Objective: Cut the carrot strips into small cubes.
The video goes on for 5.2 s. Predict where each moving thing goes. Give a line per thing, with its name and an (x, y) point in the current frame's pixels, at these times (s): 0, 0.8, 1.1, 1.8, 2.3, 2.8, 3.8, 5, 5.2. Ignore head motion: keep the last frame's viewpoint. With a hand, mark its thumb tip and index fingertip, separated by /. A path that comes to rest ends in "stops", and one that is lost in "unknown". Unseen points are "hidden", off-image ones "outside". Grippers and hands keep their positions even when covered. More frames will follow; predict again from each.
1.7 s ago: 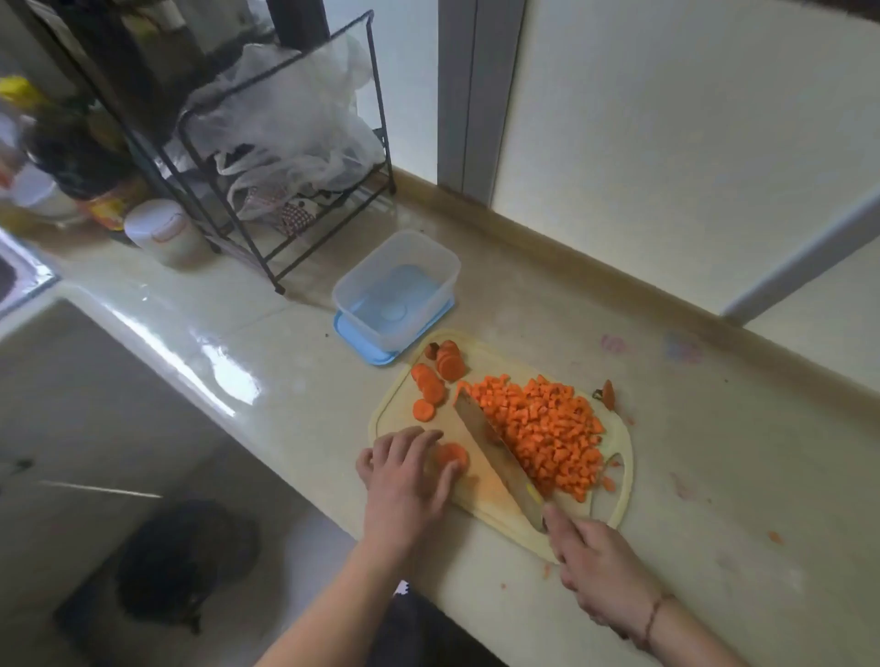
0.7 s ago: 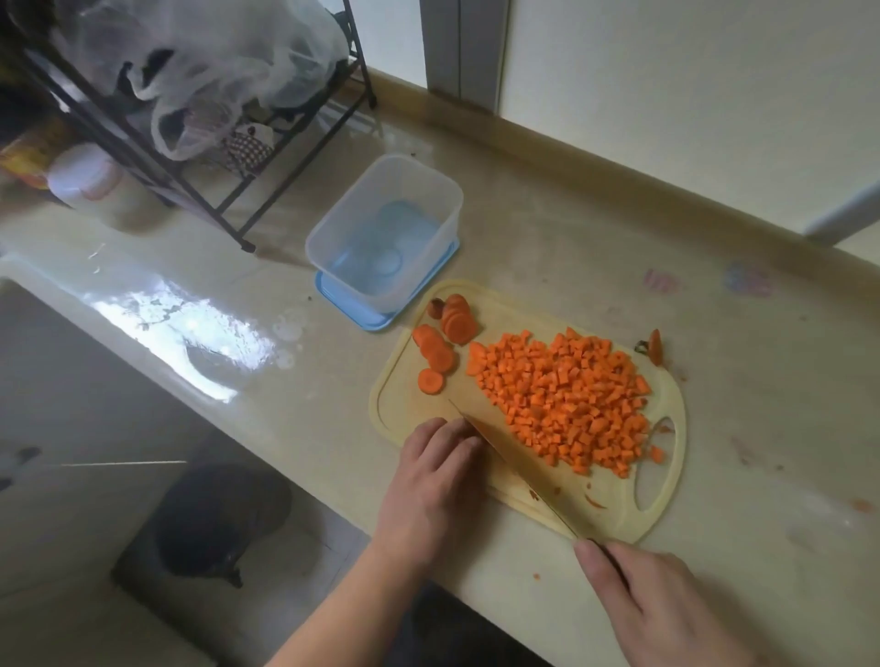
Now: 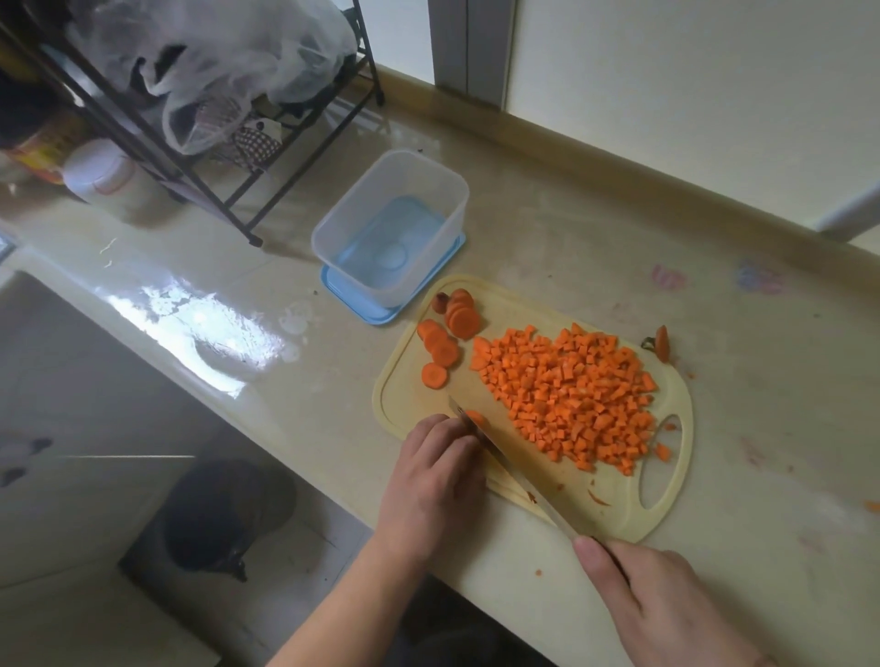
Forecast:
cleaver with black handle: (531, 488) (534, 491) (512, 465) (493, 463) (584, 490) (581, 499) (553, 478) (553, 477) (559, 484)
small stack of carrot slices: (474, 422) (469, 417) (470, 418) (467, 421) (473, 430) (481, 436) (485, 440) (488, 429) (488, 427)
left hand: (476, 451)/(474, 438) (474, 455)/(474, 442) (475, 452)/(475, 443) (469, 453)/(467, 447) (472, 446)/(481, 395) (481, 437)/(484, 406) (484, 463)/(485, 432) (499, 459)/(498, 438) (493, 458)/(499, 442)
right hand: (613, 556)/(593, 571) (617, 560)/(597, 571) (567, 504)/(577, 556) (546, 509)/(559, 556) (678, 565)/(643, 590) (627, 570)/(617, 585) (591, 519)/(585, 545) (640, 544)/(628, 577) (654, 556)/(615, 558)

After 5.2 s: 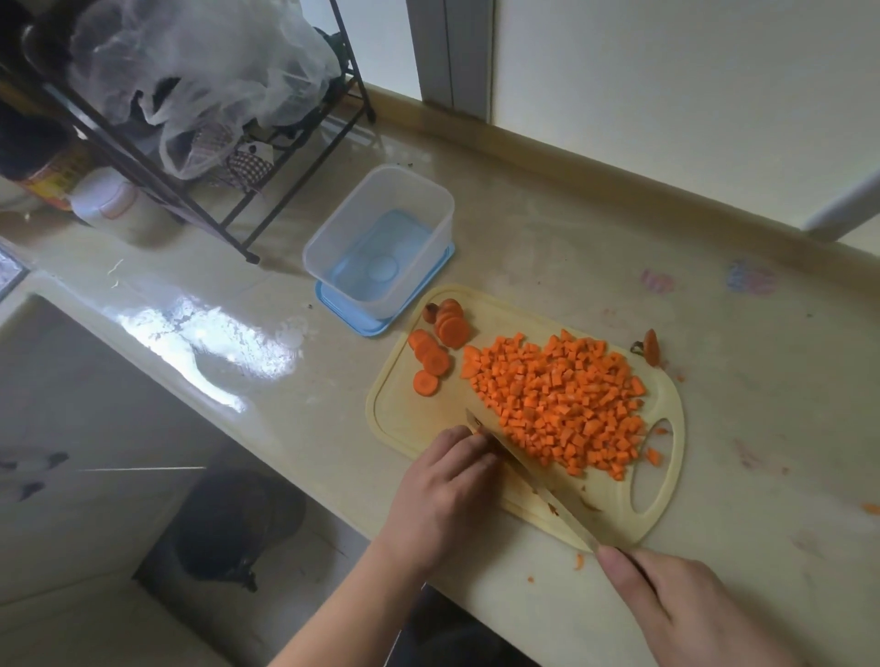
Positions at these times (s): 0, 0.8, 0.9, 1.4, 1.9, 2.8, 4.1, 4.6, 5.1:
cleaver with black handle: (546, 491) (533, 488) (516, 469) (531, 494) (522, 471) (518, 476) (585, 467) (564, 469) (544, 471)
round carrot slice: (426, 382) (426, 382) (426, 382) (426, 382) (426, 382) (426, 382) (426, 382) (441, 410) (455, 437)
left hand: (485, 466)/(490, 449) (482, 473)/(486, 456) (483, 472)/(486, 457) (477, 475)/(482, 459) (475, 472)/(479, 460) (471, 464)/(477, 460) (561, 406)/(549, 402) unknown
right hand: (632, 562)/(605, 564) (598, 546)/(602, 579) (577, 518)/(592, 571) (610, 558)/(623, 599) (584, 528)/(618, 583) (587, 520)/(611, 575) (602, 495)/(649, 523) unknown

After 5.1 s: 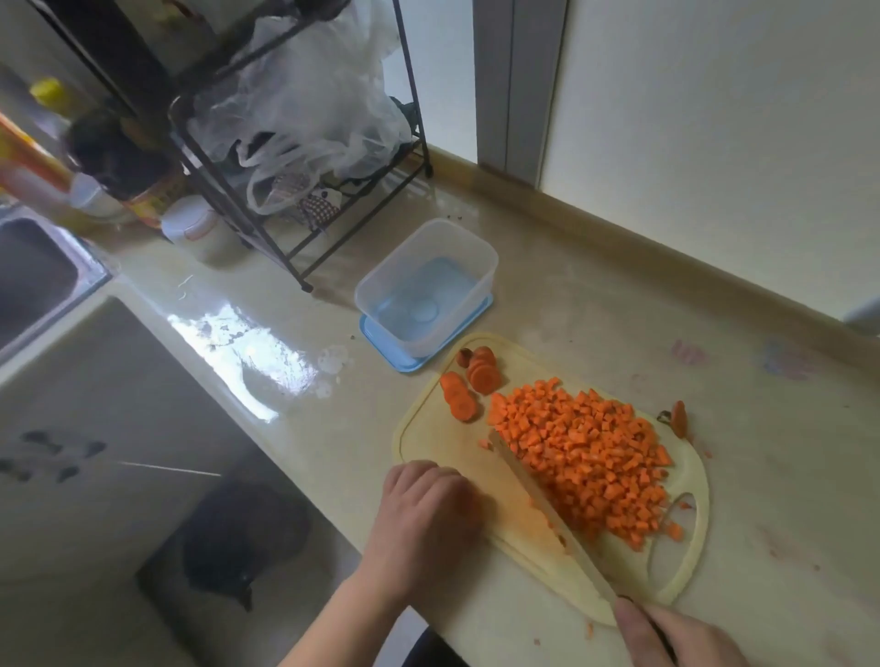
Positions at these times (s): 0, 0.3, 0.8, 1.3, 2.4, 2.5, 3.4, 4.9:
cleaver with black handle: (561, 529) (526, 527) (525, 533) (530, 540) (511, 516) (511, 523) (571, 509) (533, 531)
round carrot slice: (474, 482) (480, 499) hidden hidden (481, 494) (478, 495) (483, 482) hidden
left hand: (477, 506)/(467, 491) (471, 514)/(476, 499) (485, 505)/(488, 492) (490, 503)/(488, 493) (473, 514)/(478, 499) (471, 506)/(474, 494) (473, 492)/(474, 488) (489, 504)/(488, 492)
right hand: (635, 624)/(623, 612) (568, 573)/(590, 644) (579, 610)/(558, 596) (569, 589)/(558, 589) (560, 564)/(591, 632) (567, 577)/(591, 642) (648, 601)/(651, 639) (607, 610)/(600, 637)

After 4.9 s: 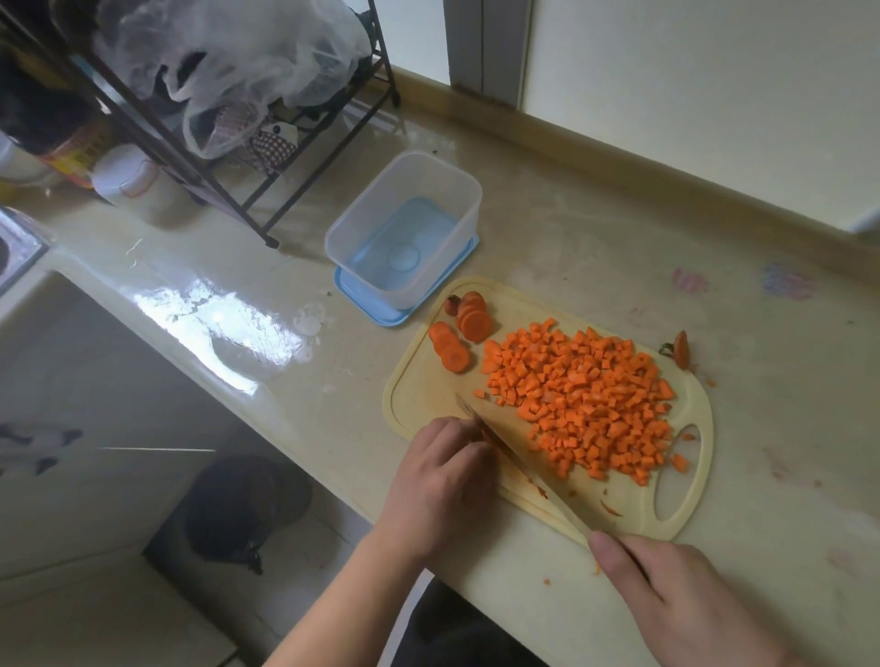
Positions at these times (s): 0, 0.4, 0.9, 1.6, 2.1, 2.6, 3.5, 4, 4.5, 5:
cleaver with black handle: (539, 477) (521, 445) (519, 465) (521, 487) (551, 442) (588, 428) (591, 462) (598, 465) (620, 466) hidden
left hand: (490, 454)/(488, 442) (489, 456)/(489, 445) (479, 459)/(485, 449) (476, 457)/(478, 451) (496, 437)/(508, 432) (462, 409)/(484, 410) (478, 359)/(494, 336) (478, 365)/(482, 347) (433, 354)/(442, 341) unknown
right hand: (626, 551)/(612, 572) (582, 504)/(608, 561) (589, 526)/(593, 567) (591, 541)/(583, 565) (606, 495)/(643, 559) (695, 523)/(681, 493) (665, 510)/(694, 536) (684, 528)/(688, 542) (704, 524)/(700, 526) unknown

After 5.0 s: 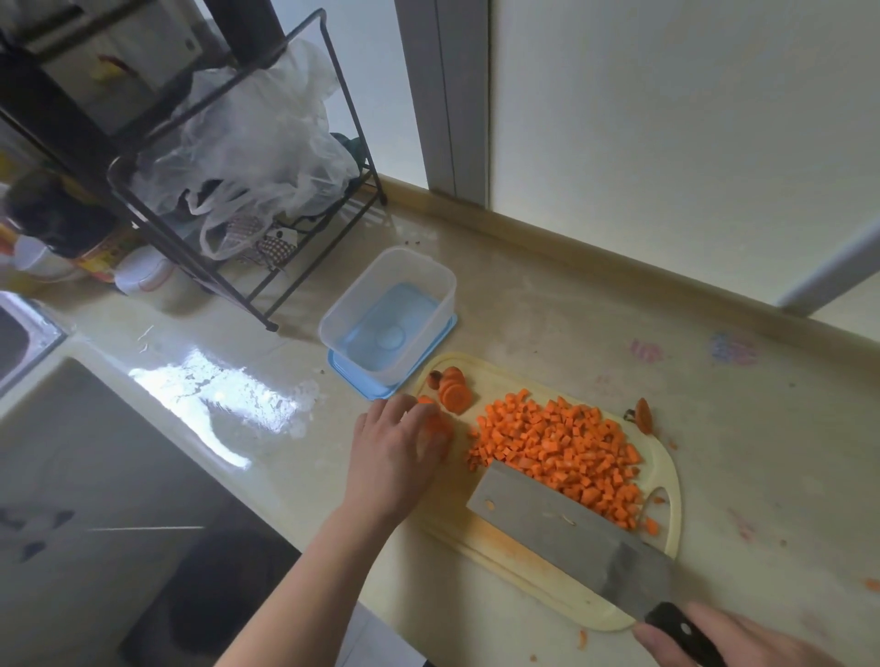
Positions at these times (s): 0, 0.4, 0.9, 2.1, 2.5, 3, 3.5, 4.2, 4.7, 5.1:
cleaver with black handle: hidden hidden hidden (523, 550) (510, 529) (524, 559) (507, 536) (504, 549) (486, 533) (531, 528)
thick stack of carrot slices: (455, 395) hidden hidden hidden hidden (476, 504) (470, 494) (472, 501) (473, 504) (471, 509)

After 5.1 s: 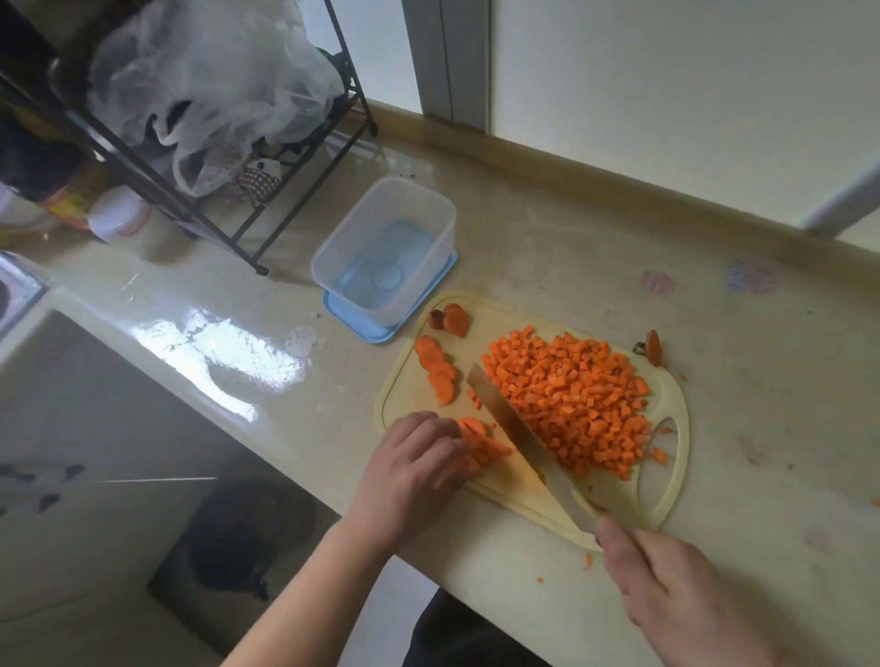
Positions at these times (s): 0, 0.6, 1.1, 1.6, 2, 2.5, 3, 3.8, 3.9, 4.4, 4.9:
cleaver with black handle: (539, 458) (578, 473) (560, 476) (552, 485) (545, 486) (543, 474) (543, 488) (539, 489) (535, 485) (533, 486) (511, 464)
thick stack of carrot slices: (477, 444) (484, 448) (466, 443) (480, 454) (494, 456) (502, 459) (492, 441) (489, 448) stops
left hand: (472, 459)/(466, 444) (474, 428)/(488, 421) (424, 406)/(433, 393) (464, 452)/(476, 430) (493, 458)/(486, 440) (506, 464)/(497, 450) (497, 472)/(502, 455) (490, 476)/(496, 460) stops
right hand: (597, 512)/(615, 582) (650, 547)/(649, 596) (629, 540)/(642, 585) (616, 546)/(632, 598) (602, 541)/(608, 584) (597, 512)/(625, 575) (594, 548)/(609, 583) (622, 554)/(624, 590) (608, 543)/(617, 591) (597, 542)/(624, 581) (576, 514)/(595, 567)

